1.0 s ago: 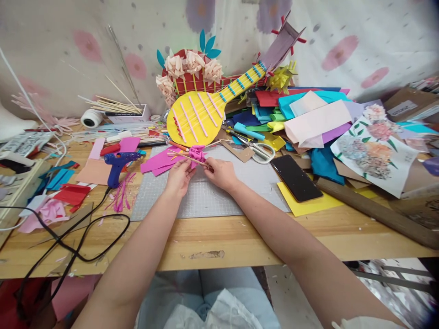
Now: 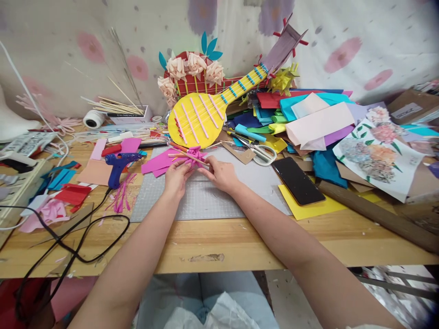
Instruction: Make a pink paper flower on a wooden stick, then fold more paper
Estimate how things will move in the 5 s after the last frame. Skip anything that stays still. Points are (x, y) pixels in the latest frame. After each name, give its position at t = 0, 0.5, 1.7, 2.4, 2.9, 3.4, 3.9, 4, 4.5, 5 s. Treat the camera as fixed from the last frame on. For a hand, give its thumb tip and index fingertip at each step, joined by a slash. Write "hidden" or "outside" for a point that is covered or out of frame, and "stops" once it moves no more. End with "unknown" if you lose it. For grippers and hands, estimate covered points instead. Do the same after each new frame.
pink fringed paper flower: (194, 156) (189, 152) (186, 153) (185, 155) (185, 155) (185, 155) (186, 155) (186, 155) (186, 159) (189, 158)
left hand: (191, 164)/(184, 161) (188, 166)/(182, 156) (182, 159)/(173, 163) (182, 162)/(173, 162) (181, 161)/(170, 163) (183, 161)/(171, 165) (183, 160)/(174, 161) (184, 161)/(173, 160) (184, 163)/(170, 161) (184, 162)/(174, 161)
right hand: (200, 168)/(204, 164) (204, 167)/(206, 172) (200, 170)/(204, 171) (202, 169)/(205, 172) (202, 169)/(206, 171) (203, 170)/(206, 169) (205, 169)/(209, 170) (206, 169)/(210, 171) stops

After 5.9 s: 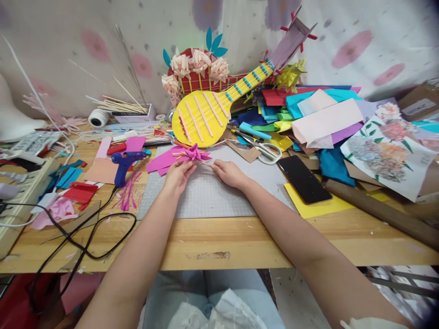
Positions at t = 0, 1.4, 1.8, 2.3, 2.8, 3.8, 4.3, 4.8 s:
pink fringed paper flower: (194, 154) (194, 156) (192, 156) (192, 156) (190, 154) (185, 151) (188, 155) (204, 158)
thin wooden stick: (203, 164) (200, 163) (200, 164) (201, 165) (200, 165) (200, 162) (214, 139) (206, 156)
left hand: (192, 162)/(185, 159) (189, 159)/(181, 158) (188, 159)/(180, 159) (192, 161)/(183, 159) (191, 161)/(178, 160) (188, 158)/(176, 157) (189, 161)/(178, 156) (200, 165)/(191, 160)
right hand: (211, 166)/(213, 174) (211, 166)/(213, 174) (209, 168)/(211, 175) (208, 169)/(211, 173) (207, 172)/(210, 173) (208, 167)/(210, 167) (212, 159)/(217, 160) (211, 168)/(212, 169)

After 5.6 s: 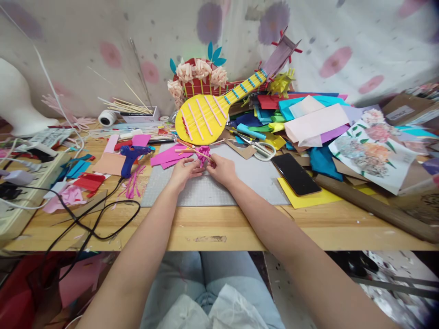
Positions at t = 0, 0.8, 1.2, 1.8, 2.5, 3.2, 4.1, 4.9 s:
thin wooden stick: (202, 154) (199, 154) (199, 156) (199, 155) (197, 155) (196, 157) (190, 160) (190, 168)

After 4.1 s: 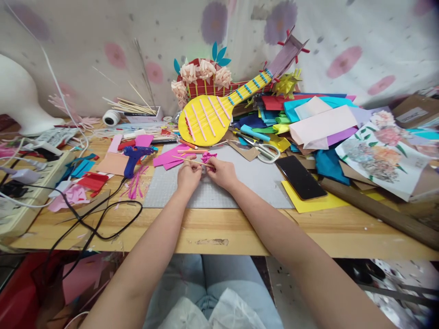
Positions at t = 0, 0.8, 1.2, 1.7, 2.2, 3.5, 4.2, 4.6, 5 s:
pink fringed paper flower: (207, 159) (206, 159) (199, 153) (193, 148) stops
left hand: (200, 167)/(197, 156) (203, 164)/(197, 159) (195, 160)/(191, 154) (191, 163)/(185, 151) (193, 163)/(187, 152) (188, 157)/(181, 158) (189, 158)/(184, 155) (189, 159)/(178, 159) (192, 157)/(177, 157)
right hand: (209, 168)/(207, 167) (208, 172)/(204, 168) (201, 173)/(202, 169) (208, 165)/(211, 170) (208, 166)/(211, 175) (206, 167)/(206, 171) (206, 167)/(206, 170) stops

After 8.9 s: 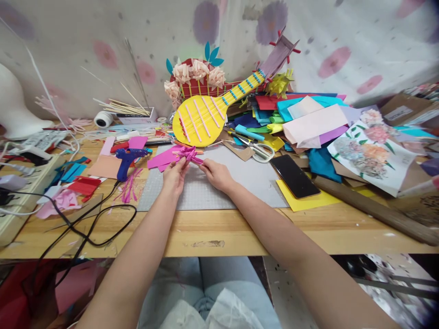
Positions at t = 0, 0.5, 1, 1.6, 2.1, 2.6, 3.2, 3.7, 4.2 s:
pink fringed paper flower: (188, 154) (187, 155) (187, 157) (186, 158) (186, 157) (184, 156) (196, 160) (211, 157) (206, 160)
thin wooden stick: (195, 164) (195, 164) (195, 165) (194, 165) (195, 164) (194, 165) (205, 156) (206, 151) (203, 158)
left hand: (184, 159)/(180, 159) (184, 159)/(180, 159) (184, 160)/(177, 161) (190, 163)/(176, 160) (189, 163)/(176, 160) (186, 162)/(174, 159) (194, 165)/(187, 160) (202, 164)/(196, 162) (198, 160)/(194, 161)
right hand: (200, 167)/(200, 169) (199, 168)/(198, 171) (200, 169)/(198, 172) (198, 169)/(199, 172) (198, 169)/(199, 170) (200, 171)/(202, 171) (205, 167)/(208, 166) (212, 164)/(212, 165) (211, 167)/(209, 168)

